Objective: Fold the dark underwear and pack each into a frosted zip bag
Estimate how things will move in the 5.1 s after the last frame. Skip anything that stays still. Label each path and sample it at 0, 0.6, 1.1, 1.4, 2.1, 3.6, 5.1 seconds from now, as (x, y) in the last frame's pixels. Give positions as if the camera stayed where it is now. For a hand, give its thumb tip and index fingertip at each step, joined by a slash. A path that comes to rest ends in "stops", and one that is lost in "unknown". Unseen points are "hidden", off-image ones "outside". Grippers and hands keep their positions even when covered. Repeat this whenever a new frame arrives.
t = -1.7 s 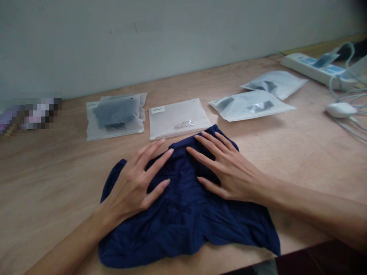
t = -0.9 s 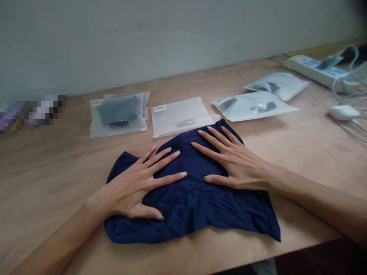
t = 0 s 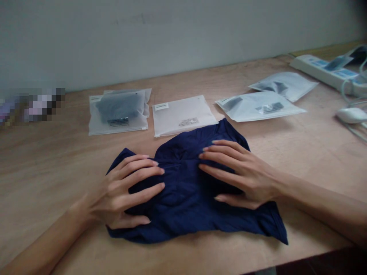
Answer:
navy blue underwear: (190, 187) (190, 183) (191, 181) (190, 197) (184, 166) stops
left hand: (152, 220)/(165, 189) (149, 227)/(137, 229) (126, 236)/(118, 226) (107, 235)/(117, 218) (132, 163)/(135, 158) (155, 196)/(169, 168) (155, 194)/(167, 163)
right hand: (219, 204)/(203, 175) (244, 215)/(245, 215) (241, 192)/(221, 187) (277, 214)/(270, 224) (240, 134)/(233, 117) (220, 159)/(209, 144) unknown

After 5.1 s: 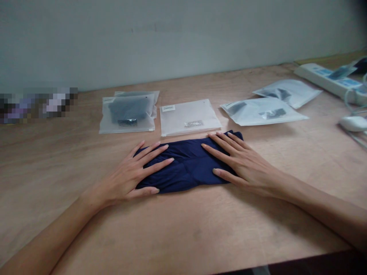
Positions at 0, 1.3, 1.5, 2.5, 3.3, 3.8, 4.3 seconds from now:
navy blue underwear: (187, 163) (200, 158) (207, 158) (186, 165) (189, 160) (189, 156) (193, 158)
left hand: (159, 191)/(172, 162) (152, 189)/(169, 166) (157, 193)/(173, 164) (163, 188)/(167, 151) (168, 180)/(183, 160) (167, 188)/(180, 163) (169, 203)/(184, 170)

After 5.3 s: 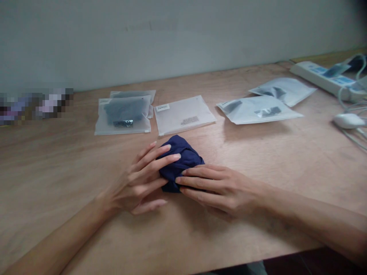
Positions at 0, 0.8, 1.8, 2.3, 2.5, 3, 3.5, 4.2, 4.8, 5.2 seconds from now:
navy blue underwear: (181, 163) (188, 164) (182, 187) (181, 187) (181, 189) (178, 194) (181, 195) (194, 173) (194, 163) (191, 160)
frosted zip bag with white label: (184, 115) (184, 115) (183, 134) (181, 136) (181, 135) (182, 134) (194, 143) (193, 141) (191, 144) (191, 149)
left hand: (166, 199)/(169, 183) (164, 159)/(169, 139) (158, 156)/(162, 154) (158, 159)/(166, 157) (157, 159)/(166, 156) (160, 163)/(168, 154) (164, 171)/(178, 162) (165, 176)/(171, 172) (166, 182)/(171, 180) (172, 190)/(175, 191)
right hand: (200, 201)/(183, 192) (205, 172)/(189, 162) (203, 191)/(186, 186) (201, 193)/(185, 187) (202, 193)/(185, 188) (202, 205)/(184, 196) (200, 182)/(181, 175) (210, 164)/(197, 153) (210, 160)/(197, 153) (210, 164)/(196, 156)

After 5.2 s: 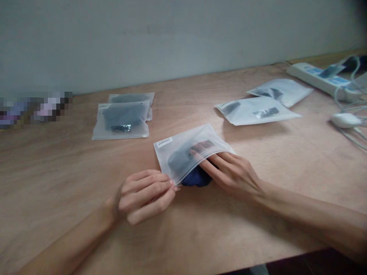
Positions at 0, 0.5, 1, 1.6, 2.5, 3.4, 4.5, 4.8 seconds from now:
navy blue underwear: (190, 162) (187, 152) (186, 149) (188, 149) (188, 148) (184, 146) (180, 146) (180, 145)
frosted zip bag with white label: (190, 151) (191, 150) (190, 149) (191, 154) (192, 152) (184, 149) (182, 146) (183, 146)
left hand: (172, 193)/(175, 194) (170, 188)/(174, 189) (168, 184)/(173, 184) (171, 189)/(174, 190) (172, 187)/(169, 193) (156, 173)/(148, 183) (152, 170)/(145, 181) (152, 169)/(145, 181)
right hand: (210, 165)/(196, 158) (203, 173)/(192, 166) (198, 177)/(193, 164) (198, 198)/(188, 191) (204, 186)/(203, 189) (212, 170)/(219, 174) (217, 161)/(216, 164) (217, 157)/(220, 164)

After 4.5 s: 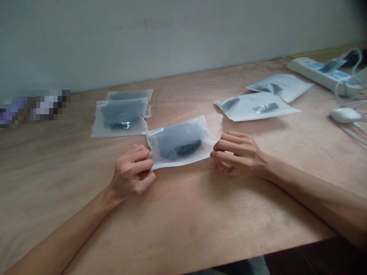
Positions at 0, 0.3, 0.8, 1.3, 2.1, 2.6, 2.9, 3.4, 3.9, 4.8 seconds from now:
navy blue underwear: (179, 142) (178, 142) (179, 139) (186, 144) hidden hidden hidden hidden hidden hidden
frosted zip bag with white label: (181, 142) (181, 142) (182, 139) (187, 144) (247, 95) stops
frosted zip bag with dark garment: (120, 118) (120, 118) (120, 118) (120, 118) (120, 118) (120, 118) (120, 117) (125, 121) (139, 129) (157, 143)
left hand: (152, 166)/(145, 178) (151, 165)/(145, 177) (152, 163)/(147, 175) (159, 175)/(158, 182) (165, 180)/(181, 169) (164, 173)/(177, 163) (151, 150)/(149, 136) (153, 152)/(154, 137) (160, 158)/(170, 152) (174, 179)/(185, 169)
right hand: (216, 157)/(215, 160) (216, 153)/(219, 160) (223, 141)/(224, 148) (209, 150)/(191, 143) (253, 103)/(246, 91) (215, 137)/(208, 118) (202, 165)/(189, 148) (203, 164)/(190, 148) (202, 164)/(189, 148) (204, 168)/(196, 162)

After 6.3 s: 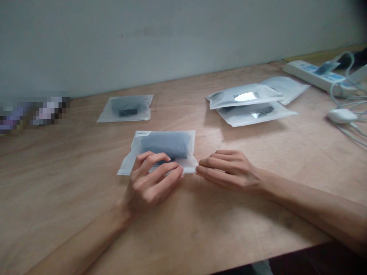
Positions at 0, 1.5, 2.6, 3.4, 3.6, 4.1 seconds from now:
frosted zip bag with dark garment: (161, 153) (161, 153) (177, 137) (179, 139) (180, 143) (184, 144)
left hand: (177, 173)/(180, 172) (177, 175)/(183, 174) (149, 158)/(150, 161) (160, 162)/(161, 165) (163, 166)/(162, 170) (171, 168)/(176, 147)
right hand: (205, 174)/(200, 172) (199, 177)/(198, 180) (218, 146)/(215, 150) (205, 168)/(194, 165) (199, 177)/(185, 168) (195, 178)/(188, 164)

